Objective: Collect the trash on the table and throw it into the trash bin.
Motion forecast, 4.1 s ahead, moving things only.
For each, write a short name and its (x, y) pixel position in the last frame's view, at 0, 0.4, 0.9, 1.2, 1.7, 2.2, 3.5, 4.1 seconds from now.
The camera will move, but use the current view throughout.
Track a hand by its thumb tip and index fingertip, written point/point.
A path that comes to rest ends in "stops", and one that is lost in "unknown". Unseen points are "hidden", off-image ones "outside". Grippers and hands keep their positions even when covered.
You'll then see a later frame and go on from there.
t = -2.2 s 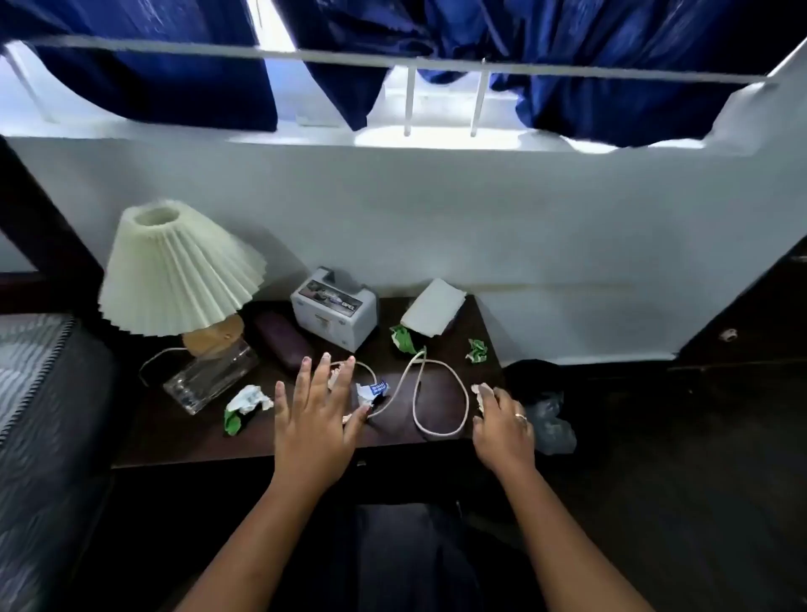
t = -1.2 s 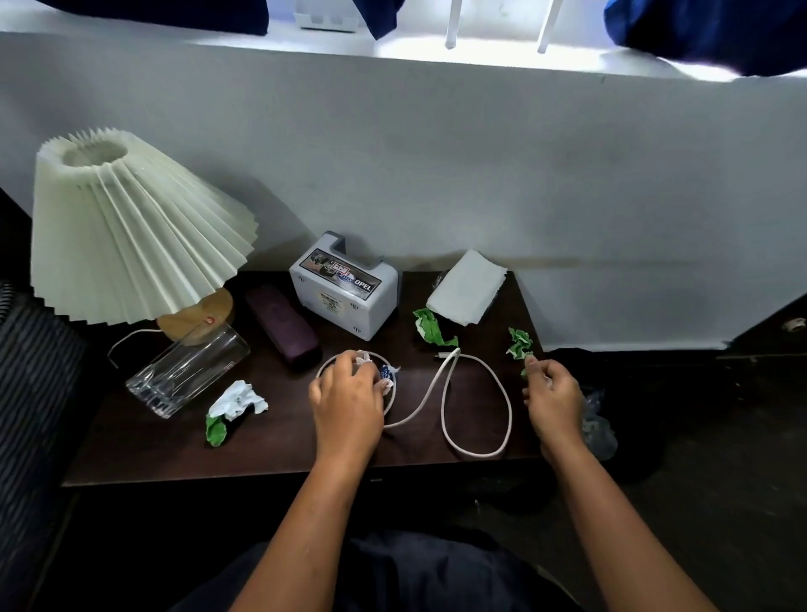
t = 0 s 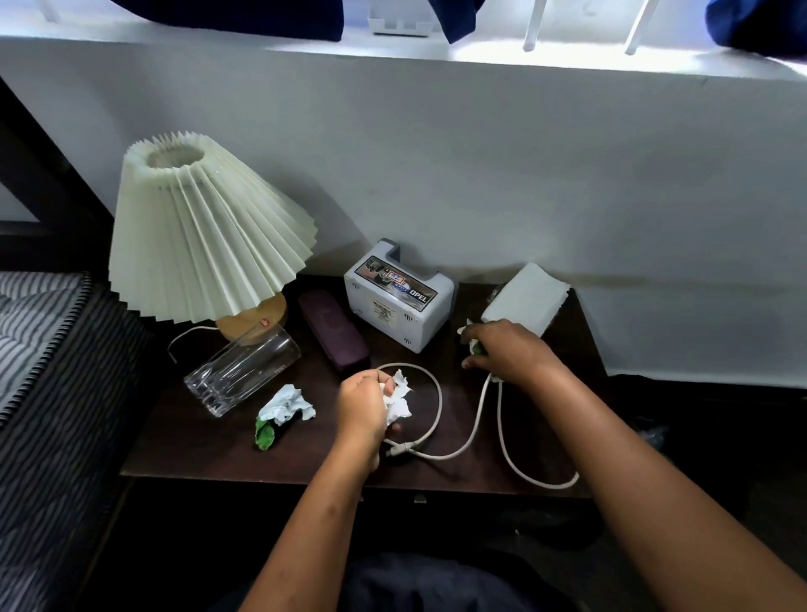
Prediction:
crumpled white and green wrapper: (281, 413) (281, 413) (292, 416) (286, 409) (311, 389) (372, 374) (721, 459) hidden
crumpled blue and white wrapper: (396, 399) (337, 418) (290, 415) hidden hidden hidden hidden hidden
crumpled green wrapper: (473, 338) (430, 327) (326, 395) (298, 434) (315, 370) hidden hidden hidden
left hand: (379, 397)/(392, 393) (341, 379)/(324, 416) (290, 423)/(269, 400) (281, 407)/(286, 401) (302, 367)/(302, 392) (365, 353)/(353, 362) (719, 426)/(728, 449) (693, 416)/(729, 447)
right hand: (463, 361)/(464, 341) (414, 324)/(428, 328) (340, 386)/(318, 367) (276, 409)/(274, 403) (324, 346)/(310, 362) (373, 372)/(376, 362) (781, 459)/(734, 435) (762, 490)/(710, 477)

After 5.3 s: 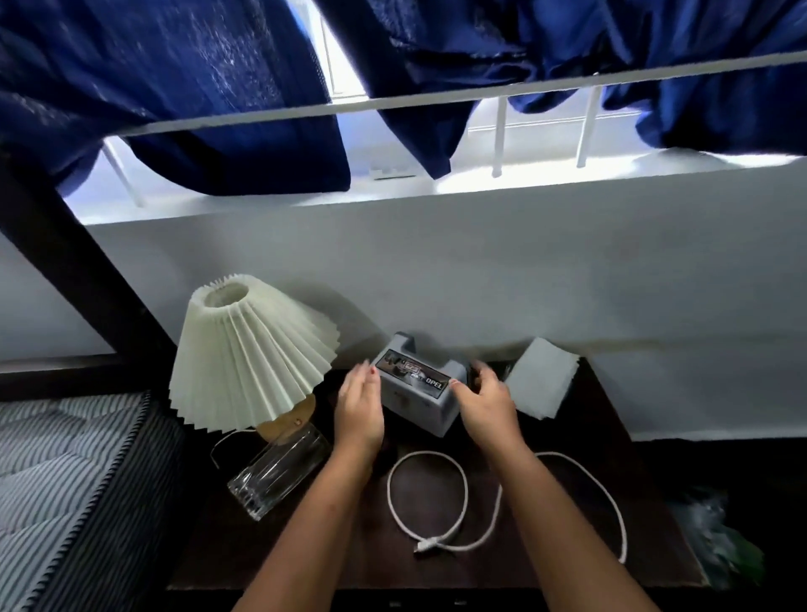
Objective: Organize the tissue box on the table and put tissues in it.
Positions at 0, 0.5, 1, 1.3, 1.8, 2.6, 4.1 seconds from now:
gray plastic tissue box: (417, 385) (427, 382) (433, 374) (436, 377) (433, 378) (428, 381) (428, 381)
stack of white tissues: (542, 377) (542, 377) (542, 377) (542, 377) (537, 375) (492, 353) (393, 364)
left hand: (372, 370)/(369, 362) (397, 368)/(385, 365) (410, 402)/(390, 379) (414, 402)/(393, 385) (411, 396)/(380, 351) (412, 411)/(413, 358) (399, 366)/(403, 356)
right hand: (450, 381)/(468, 362) (442, 378)/(466, 361) (471, 398)/(476, 352) (481, 403)/(477, 365) (528, 396)/(538, 378) (506, 347)/(508, 350) (407, 379)/(406, 330)

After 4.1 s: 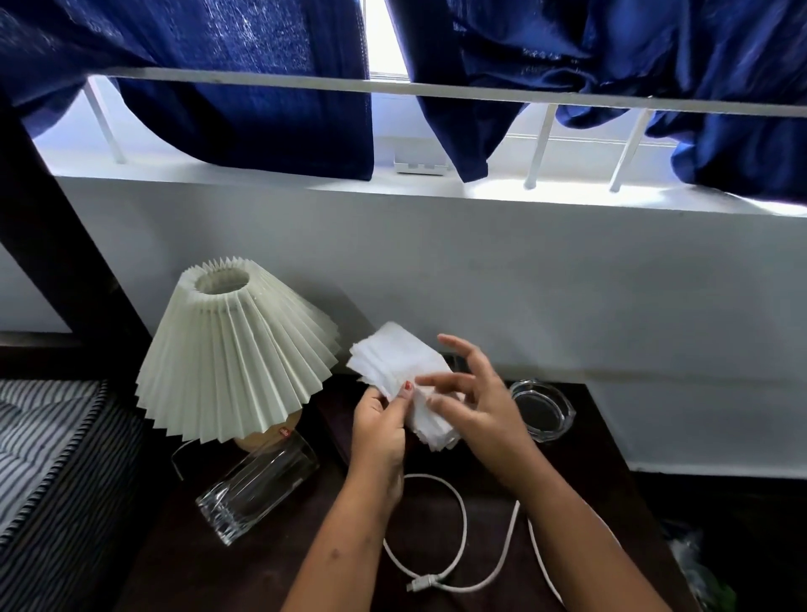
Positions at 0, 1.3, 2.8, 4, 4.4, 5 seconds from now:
stack of white tissues: (406, 379) (423, 323) (416, 328) (441, 334) (435, 339) (419, 334)
left hand: (412, 382)/(418, 370) (418, 390)/(415, 326) (431, 391)/(426, 351) (434, 394)/(425, 350) (434, 394)/(424, 351) (423, 414)/(413, 355)
right hand: (426, 399)/(430, 343) (467, 367)/(442, 335) (446, 362)/(434, 357) (458, 366)/(442, 347) (460, 367)/(436, 348) (471, 369)/(467, 371)

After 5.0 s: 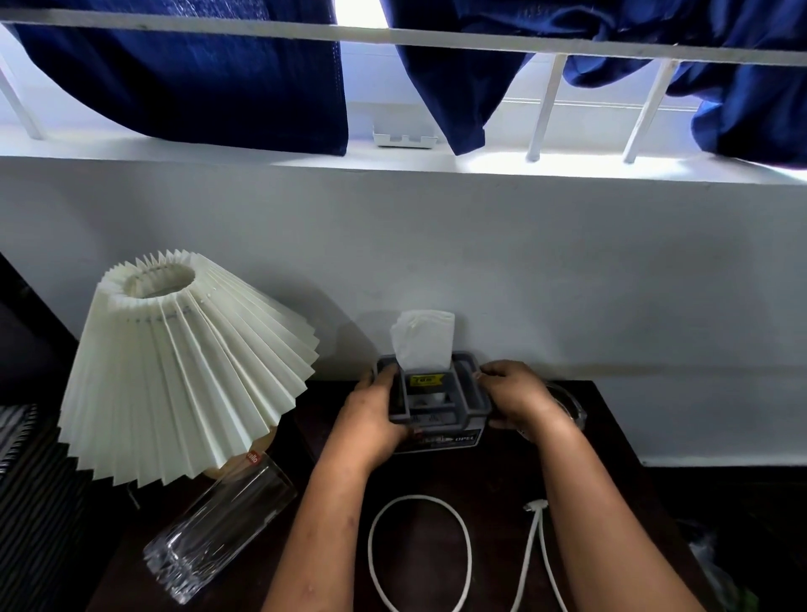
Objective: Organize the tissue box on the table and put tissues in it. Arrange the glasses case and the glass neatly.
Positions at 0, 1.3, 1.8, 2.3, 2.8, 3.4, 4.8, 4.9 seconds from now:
gray plastic tissue box: (438, 403) (416, 395) stops
maroon glasses case: (315, 427) (327, 441) (331, 429) (335, 432) (324, 424) (325, 414) (324, 425) (324, 425)
clear drinking glass: (218, 526) (218, 526) (218, 526) (218, 526) (218, 526) (218, 526) (367, 468) (403, 454)
left hand: (417, 427)/(403, 358) (348, 470)/(329, 439) (336, 445)/(331, 431) (352, 442)/(319, 443) (365, 426)/(324, 433) (361, 417)/(320, 421) (387, 514)/(331, 457) (421, 518)/(363, 440)
right hand: (470, 372)/(465, 373) (359, 480)/(347, 434) (344, 450)/(344, 438) (356, 468)/(343, 451) (348, 464)/(347, 441) (342, 474)/(349, 440) (343, 499)/(396, 483) (377, 483)/(443, 444)

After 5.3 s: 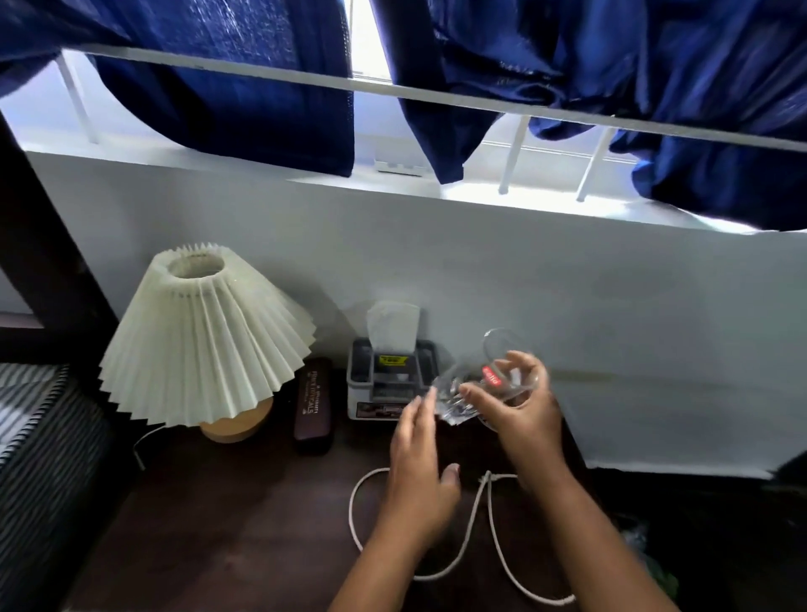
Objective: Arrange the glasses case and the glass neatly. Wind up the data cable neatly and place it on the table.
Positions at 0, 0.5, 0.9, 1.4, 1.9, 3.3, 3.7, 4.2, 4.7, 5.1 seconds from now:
clear drinking glass: (483, 382) (510, 375) (516, 381) (510, 384) (516, 381) (538, 387) stops
round glass coaster: (500, 405) (500, 405) (500, 405) (500, 405) (504, 401) (529, 410) stops
white data cable: (473, 527) (473, 527) (473, 527) (473, 527) (473, 527) (462, 533) (455, 556) (452, 600) (415, 579) (352, 466)
left hand: (456, 461)/(431, 381) (458, 457)/(464, 402) (463, 459)/(470, 406) (471, 449)/(466, 400) (490, 446)/(481, 403) (446, 583)/(439, 521) (398, 560)/(427, 529) outside (417, 523)/(461, 553) (337, 421)/(352, 408)
right hand: (458, 393)/(500, 358) (489, 376)/(527, 355) (495, 384)/(533, 364) (482, 398)/(533, 367) (478, 413)/(509, 393) (457, 512)/(453, 485) (483, 553)/(486, 520) (467, 581)/(451, 576) (401, 522)/(401, 504) (370, 532)/(340, 510)

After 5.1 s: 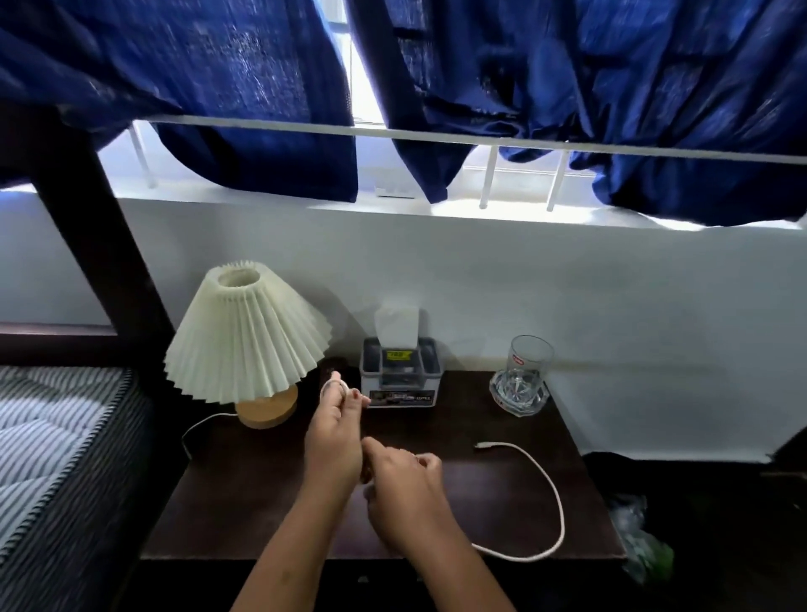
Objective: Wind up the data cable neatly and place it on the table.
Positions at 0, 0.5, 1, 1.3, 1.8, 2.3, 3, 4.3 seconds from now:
white data cable: (366, 429) (383, 463) (373, 485) (398, 443) (380, 421) (339, 459) (412, 431) (341, 422)
left hand: (353, 390)/(364, 381) (368, 435)/(369, 455) (305, 447)/(333, 405) (339, 471)/(360, 463) (350, 386)/(391, 380) (296, 400)/(280, 372) (400, 420)/(440, 443) (330, 384)/(334, 359)
right hand: (382, 477)/(358, 461) (379, 454)/(390, 448) (388, 473)/(425, 508) (443, 400)/(457, 434) (411, 423)/(427, 464) (354, 476)/(379, 490) (433, 410)/(454, 434) (350, 490)/(357, 491)

